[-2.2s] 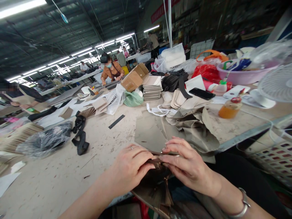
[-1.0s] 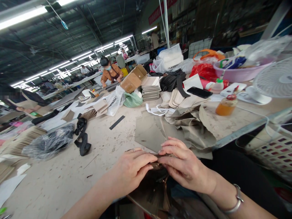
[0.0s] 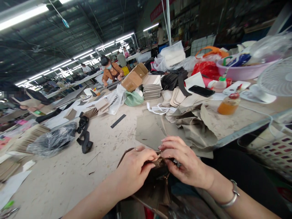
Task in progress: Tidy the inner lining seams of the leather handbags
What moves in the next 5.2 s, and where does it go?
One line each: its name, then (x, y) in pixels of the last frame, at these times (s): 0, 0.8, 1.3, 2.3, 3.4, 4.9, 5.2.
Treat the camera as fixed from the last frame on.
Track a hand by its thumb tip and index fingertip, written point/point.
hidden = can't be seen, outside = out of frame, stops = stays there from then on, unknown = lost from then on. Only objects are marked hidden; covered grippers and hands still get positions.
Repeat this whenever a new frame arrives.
brown leather handbag: (151, 186) (153, 183) (152, 183) (155, 184) (154, 168) (151, 171) (150, 172)
left hand: (150, 163)/(157, 162) (152, 161)/(159, 136) (153, 161)/(159, 158) (150, 155)/(152, 160) (150, 145)/(151, 149) (144, 146)/(142, 149) (142, 146)/(141, 151)
right hand: (171, 160)/(161, 157) (173, 159)/(159, 156) (170, 159)/(158, 154) (166, 157)/(162, 159) (164, 147)/(161, 149) (159, 157)/(156, 145) (158, 163)/(155, 149)

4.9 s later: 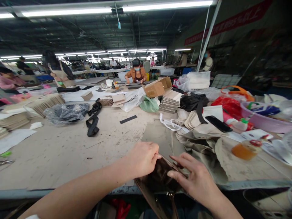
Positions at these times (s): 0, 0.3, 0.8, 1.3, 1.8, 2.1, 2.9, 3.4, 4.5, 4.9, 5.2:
brown leather handbag: (160, 182) (159, 183) (158, 179) (165, 171) (175, 169) (174, 168) (172, 166) (172, 167) (170, 167) (173, 169) (177, 169)
left hand: (159, 155)/(156, 158) (156, 154)/(154, 158) (158, 161)/(160, 151) (143, 143)/(156, 135) (168, 146)/(167, 143) (166, 141)/(165, 145) (163, 140)/(163, 143) (163, 139)/(163, 142) (164, 140)/(165, 144) (166, 143)/(166, 144) (165, 149)/(168, 145)
right hand: (171, 172)/(169, 159) (170, 178)/(168, 162) (165, 158)/(170, 169) (178, 154)/(185, 167) (184, 156)/(188, 165) (185, 154)/(188, 164) (186, 151)/(190, 164) (183, 155)/(184, 152) (172, 154)/(174, 151) (172, 145)/(180, 154) (174, 144)/(179, 153)

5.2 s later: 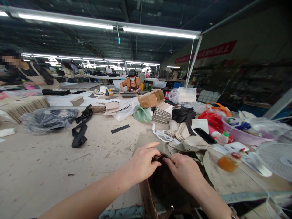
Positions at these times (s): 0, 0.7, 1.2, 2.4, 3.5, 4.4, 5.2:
brown leather handbag: (170, 186) (167, 193) (168, 210) (184, 210) (182, 202) (184, 194) (184, 190)
left hand: (158, 163)/(161, 160) (144, 176)/(144, 146) (149, 191)/(159, 157) (166, 161)/(167, 163) (163, 157)/(165, 159) (171, 156)/(172, 158) (172, 156)/(176, 159)
right hand: (166, 158)/(171, 168) (171, 160)/(173, 166) (181, 170)/(183, 176) (180, 166)/(182, 175) (176, 159)/(177, 165) (182, 167)/(180, 161) (182, 159)/(178, 154)

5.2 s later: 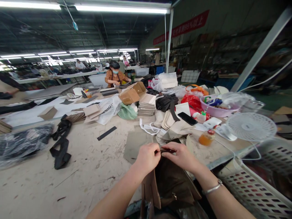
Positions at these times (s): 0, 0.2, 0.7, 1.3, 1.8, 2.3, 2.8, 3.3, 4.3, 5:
brown leather handbag: (169, 181) (169, 184) (167, 184) (155, 180) (155, 179) (157, 180) (159, 178) (158, 179) (163, 177) (163, 176)
left hand: (156, 152)/(160, 154) (156, 153)/(159, 153) (145, 153)/(150, 150) (141, 152)/(148, 145) (142, 153)/(149, 149) (145, 156)/(146, 155) (143, 160)/(144, 159) (147, 158)/(144, 162) (151, 153)/(150, 154) (148, 152)/(149, 156)
right hand: (164, 154)/(161, 150) (162, 152)/(159, 151) (160, 151)/(157, 152) (158, 149)/(156, 149) (160, 151)/(153, 153) (159, 153)/(156, 149) (158, 155)/(152, 152) (156, 155)/(151, 157) (156, 151)/(154, 153) (158, 151)/(153, 141)

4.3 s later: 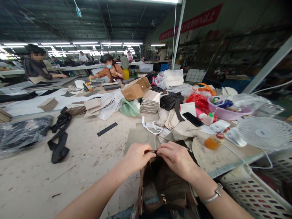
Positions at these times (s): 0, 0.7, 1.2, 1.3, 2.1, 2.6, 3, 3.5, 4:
left hand: (155, 154)/(153, 155) (151, 154)/(152, 158) (155, 158)/(153, 156) (155, 154)/(152, 157) (153, 149)/(150, 156) (153, 149)/(151, 155) (155, 149)/(154, 154) (155, 148)/(153, 154) (153, 151)/(151, 156)
right hand: (161, 153)/(158, 155) (162, 153)/(157, 141) (161, 150)/(154, 139) (161, 149)/(154, 139) (161, 151)/(155, 140) (159, 148)/(157, 150) (162, 151)/(156, 149) (160, 148)/(160, 151) (161, 152)/(156, 151)

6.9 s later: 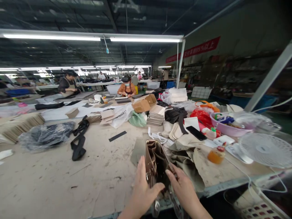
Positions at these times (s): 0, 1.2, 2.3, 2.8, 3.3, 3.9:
brown leather handbag: (160, 167) (164, 175) (169, 177) (172, 177) stops
right hand: (169, 171)/(168, 163) (159, 168)/(153, 163) (163, 163)/(156, 168) (164, 165)/(156, 168) (162, 166)/(153, 164) (162, 166)/(152, 165)

